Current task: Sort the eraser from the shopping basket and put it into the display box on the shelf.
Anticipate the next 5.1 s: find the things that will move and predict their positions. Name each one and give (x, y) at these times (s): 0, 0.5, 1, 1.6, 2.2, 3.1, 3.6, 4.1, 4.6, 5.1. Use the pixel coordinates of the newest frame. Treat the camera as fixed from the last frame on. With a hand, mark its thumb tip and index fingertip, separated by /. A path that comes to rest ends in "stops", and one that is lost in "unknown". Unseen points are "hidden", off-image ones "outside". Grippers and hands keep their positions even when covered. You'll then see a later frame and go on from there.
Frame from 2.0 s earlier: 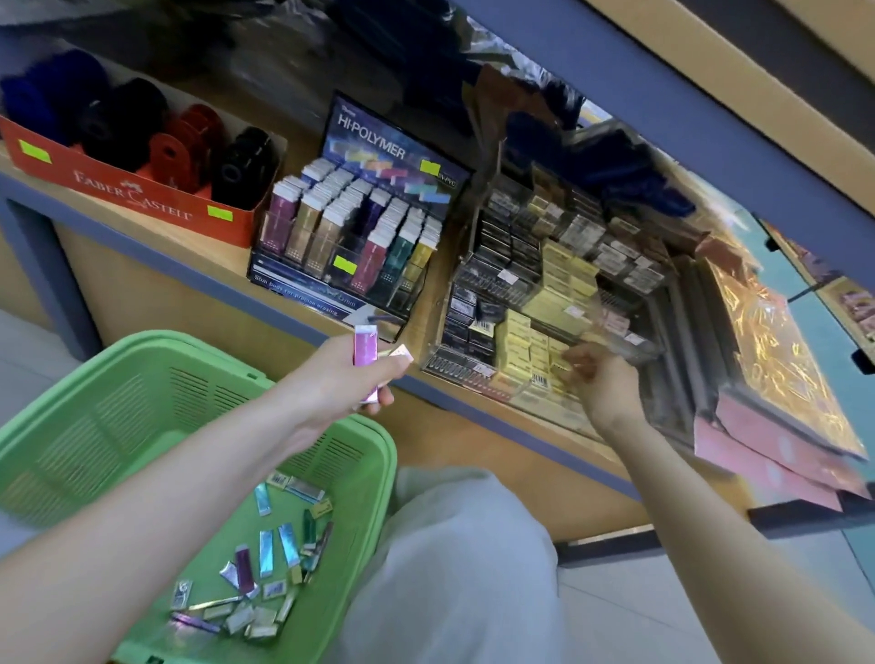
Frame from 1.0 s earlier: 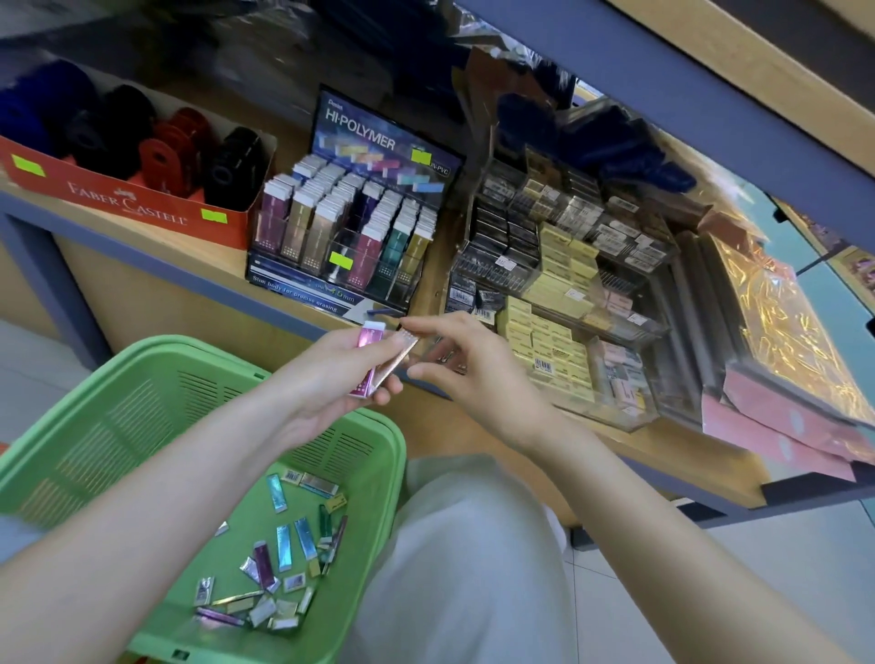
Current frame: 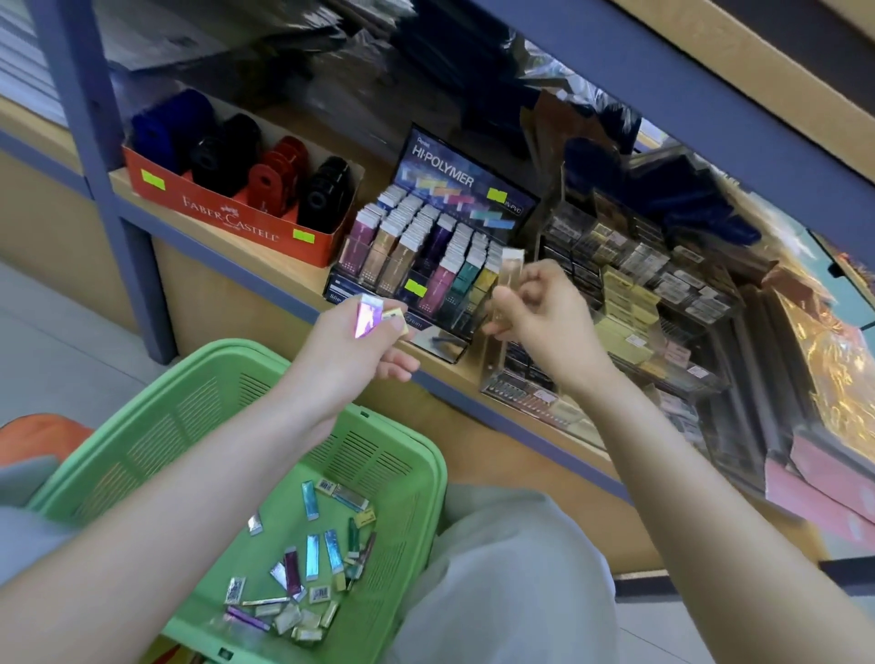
pink slim eraser: (368, 318) (330, 297) (299, 284) (291, 290) (382, 323) (482, 379) (470, 380) (474, 299) (471, 256) (455, 278)
bronze slim eraser: (509, 278) (407, 218) (374, 249) stops
small yellow eraser: (394, 315) (359, 297) (334, 288) (336, 305) (429, 343) (618, 401) hidden hidden hidden hidden
left hand: (401, 311)/(409, 298) (361, 293)/(373, 282) (339, 282)/(350, 271) (338, 296)/(348, 283) (415, 326)/(426, 323) (478, 382)/(489, 380) (467, 377)/(459, 362) (405, 325)/(416, 299) (404, 262)/(420, 216) (407, 270)/(420, 221)
right hand: (497, 283)/(504, 280) (415, 203)/(419, 199) (373, 236)/(379, 219) (355, 302)/(334, 286) (416, 350)/(426, 335) (614, 408)/(610, 398) (468, 398)/(464, 385) (495, 297)/(485, 300) (481, 247)/(475, 249) (464, 271)/(465, 257)

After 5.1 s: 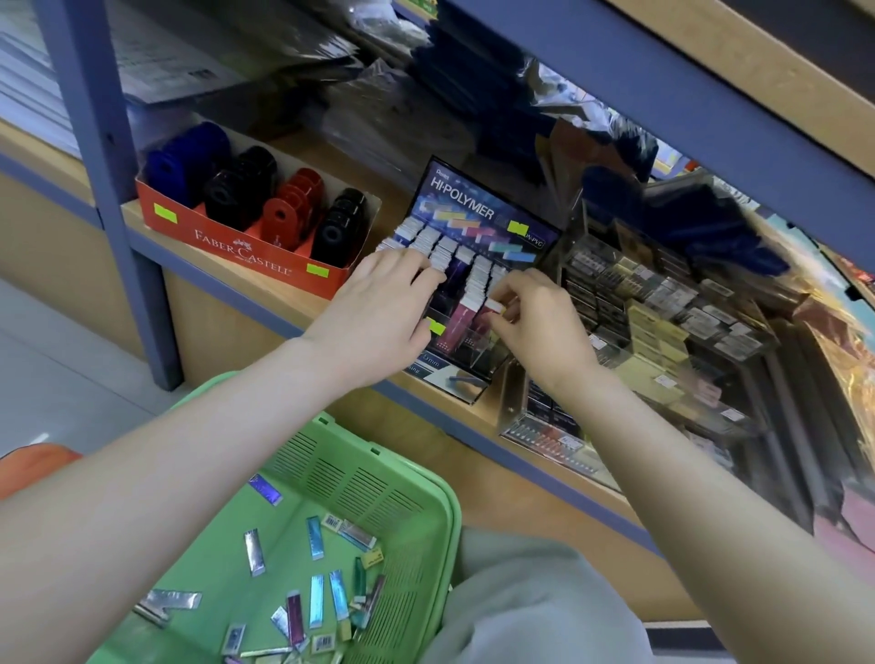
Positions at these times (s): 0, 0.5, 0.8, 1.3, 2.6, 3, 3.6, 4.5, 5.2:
shiny blue slim eraser: (316, 601) (316, 601) (316, 601) (316, 601) (316, 601) (309, 602) (232, 534) (211, 539) (203, 539)
magenta slim eraser: (295, 617) (295, 617) (295, 617) (295, 617) (295, 617) (295, 617) (295, 617) (273, 642) (267, 638)
dark silver slim eraser: (254, 552) (254, 552) (254, 552) (254, 552) (191, 537) (198, 538) (238, 546) (213, 558) (199, 562)
left hand: (432, 312)/(445, 261) (342, 403)/(348, 370) (181, 507)/(187, 470) (101, 522)/(82, 466) (182, 522)/(208, 517) (189, 521)/(212, 518) (234, 532)/(249, 533) (214, 539)/(224, 531) (206, 540)/(219, 533)
right hand: (490, 312)/(491, 296) (439, 411)/(437, 396) (333, 512)/(322, 465) (271, 562)/(279, 535) (312, 622)/(309, 560) (307, 610)/(307, 585) (233, 523)/(230, 515) outside/(277, 639) outside/(270, 646)

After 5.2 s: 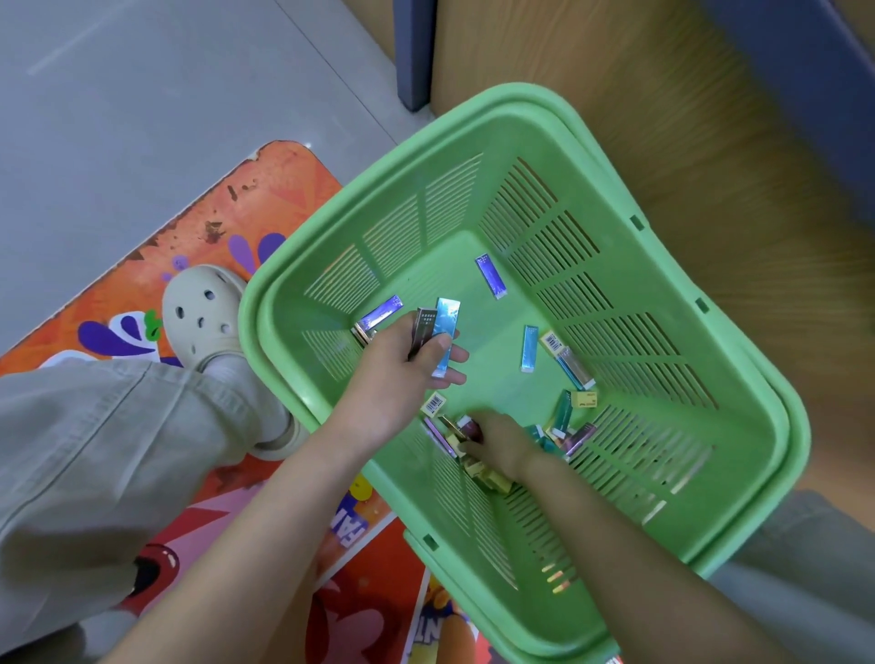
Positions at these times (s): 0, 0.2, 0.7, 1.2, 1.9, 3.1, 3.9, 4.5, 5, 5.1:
shiny blue slim eraser: (444, 334) (436, 335) (432, 311) (418, 299) (423, 304) (414, 294) (392, 316) (354, 318) (461, 433) (526, 482)
magenta slim eraser: (469, 429) (473, 418) (448, 385) (408, 332) (414, 332) (399, 322) (372, 354) (333, 370) (437, 523) (510, 611)
dark silver slim eraser: (422, 331) (414, 330) (419, 310) hidden hidden hidden hidden hidden hidden hidden
dark silver slim eraser: hidden hidden hidden hidden hidden (419, 345) (397, 367) (366, 374) (480, 535) (534, 589)
gold slim eraser: hidden hidden (448, 301) (436, 304) (442, 307) (433, 296) (414, 321) (381, 324) (506, 420) (575, 475)
small yellow eraser: hidden hidden hidden hidden hidden hidden (469, 454) (469, 384) (659, 512) (791, 643)
small yellow eraser: hidden hidden hidden hidden hidden (467, 347) (450, 383) (430, 389) (568, 502) (638, 569)
small yellow eraser: hidden hidden hidden hidden hidden (456, 363) (438, 402) (418, 409) (548, 521) (618, 592)
left hand: (443, 330)/(460, 331) (434, 332)/(446, 321) (463, 302)/(453, 321) (441, 312)/(442, 311) (448, 319)/(446, 314) (458, 320)/(445, 316) (445, 350)/(427, 338) (420, 350)/(395, 354) (582, 482)/(546, 445) (694, 536)/(638, 487)
right hand: (458, 442)/(471, 438) (458, 430)/(472, 433) (442, 379)/(419, 322) (477, 463)/(471, 421) (472, 478)/(469, 452) (466, 443)/(470, 422) (464, 451)/(469, 444) (470, 376)/(474, 374) (619, 543)/(630, 487) (723, 659)/(776, 620)

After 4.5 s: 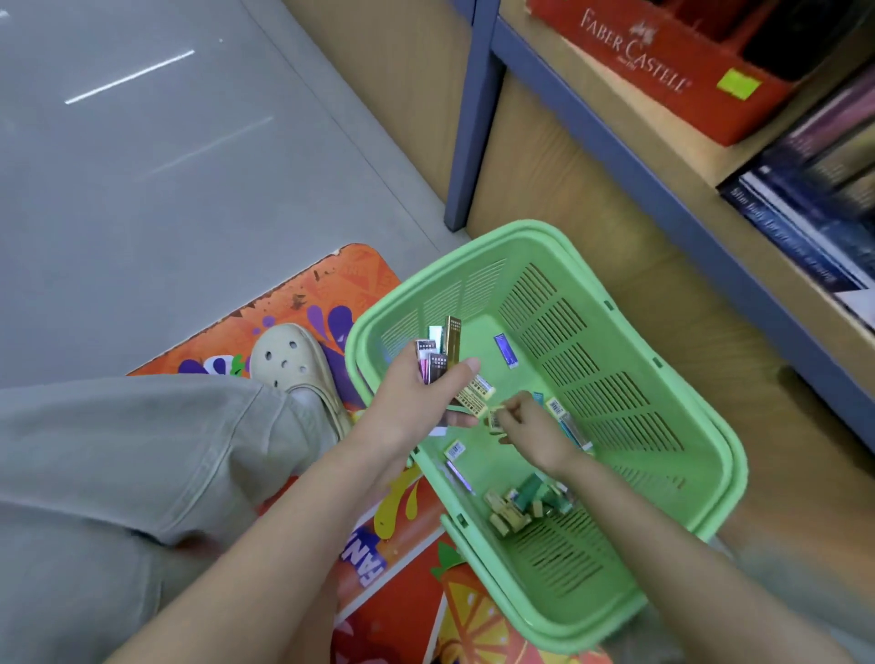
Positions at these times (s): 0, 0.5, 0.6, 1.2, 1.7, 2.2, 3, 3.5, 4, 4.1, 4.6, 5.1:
shiny blue slim eraser: (435, 335) (512, 378) (549, 388) outside outside outside outside outside outside outside outside outside
magenta slim eraser: (425, 360) (498, 396) (534, 411) hidden hidden hidden hidden hidden hidden hidden hidden hidden
dark silver slim eraser: (437, 374) (519, 454) (553, 470) outside outside outside outside outside outside outside outside outside
gold slim eraser: (451, 341) (537, 375) (575, 389) outside outside outside outside outside outside outside outside outside
small yellow eraser: (495, 419) (619, 412) (670, 439) outside outside outside hidden hidden hidden hidden hidden hidden
small yellow eraser: (480, 387) (573, 431) (611, 453) outside outside outside outside outside outside hidden hidden hidden
small yellow eraser: (470, 401) (561, 445) (601, 470) outside outside outside outside outside outside outside outside outside
left hand: (476, 358)/(457, 363) (580, 406)/(559, 400) (633, 412)/(610, 409) outside outside outside outside outside outside outside outside outside
right hand: (496, 411)/(499, 412) (599, 429)/(604, 400) (644, 456)/(661, 425) outside outside outside outside outside outside outside outside outside

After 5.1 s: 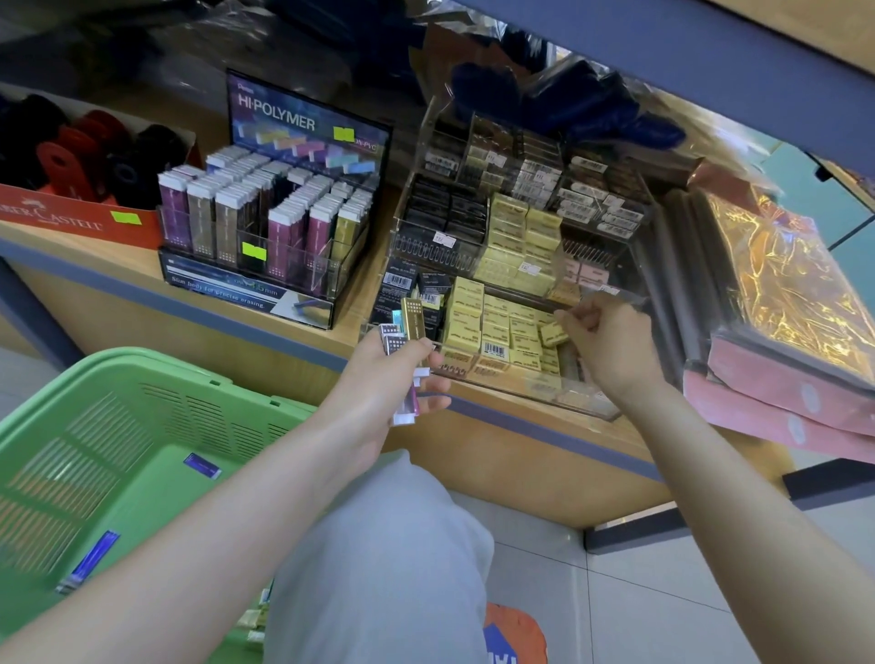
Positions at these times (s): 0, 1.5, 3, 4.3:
shiny blue slim eraser: (396, 319) (444, 343) (226, 307) (275, 317)
dark silver slim eraser: (398, 370) (415, 370) (188, 334) (195, 306)
gold slim eraser: (413, 320) (473, 352) (340, 240) (295, 233)
left hand: (431, 337)/(429, 336) (468, 353)/(466, 348) (226, 309)/(229, 303) (235, 300)/(224, 301)
right hand: (558, 313)/(568, 320) (471, 334)/(479, 325) (345, 225)/(348, 212) (255, 317)/(264, 303)

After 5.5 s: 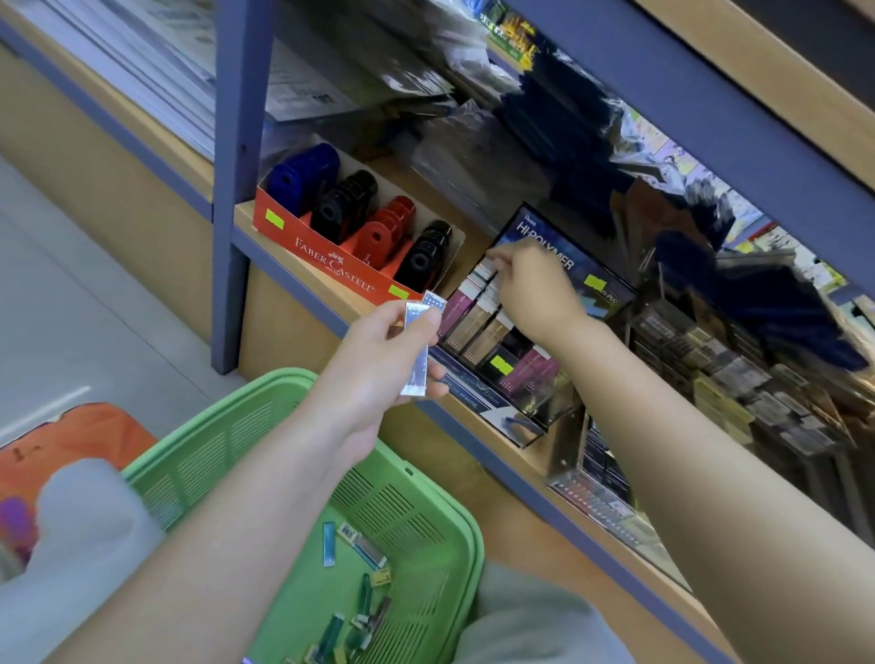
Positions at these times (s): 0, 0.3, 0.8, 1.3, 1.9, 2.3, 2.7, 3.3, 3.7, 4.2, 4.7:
magenta slim eraser: (433, 308) (437, 351) (453, 368) (461, 379) (471, 392) (478, 400) (472, 391) (468, 398) (466, 388) (471, 385) (486, 395)
dark silver slim eraser: hidden hidden (436, 364) (458, 383) (473, 391) (501, 404) (518, 429) (574, 313) (547, 319) (581, 364) (563, 391)
dark silver slim eraser: (416, 349) (415, 360) (491, 414) (603, 373) (561, 385) (564, 386) (568, 387) (575, 389) (575, 389) hidden hidden
left hand: (437, 304)/(448, 311) (438, 317)/(460, 327) (486, 381)/(480, 375) (485, 387)/(485, 383) (488, 391)/(499, 374) (510, 417)/(509, 405) (505, 398)/(501, 391) (475, 381)/(480, 386) (470, 371)/(475, 376) (481, 368)/(486, 373) (496, 393)/(495, 382)
right hand: (506, 260)/(489, 250) (453, 302)/(438, 316) (501, 427)/(500, 415) (596, 370)/(598, 371) (569, 374)/(583, 361) (514, 382)/(508, 369) (522, 424)/(529, 423) (584, 299)/(593, 297) (560, 296)/(561, 301) (596, 342)/(592, 346) (573, 376)/(579, 360)

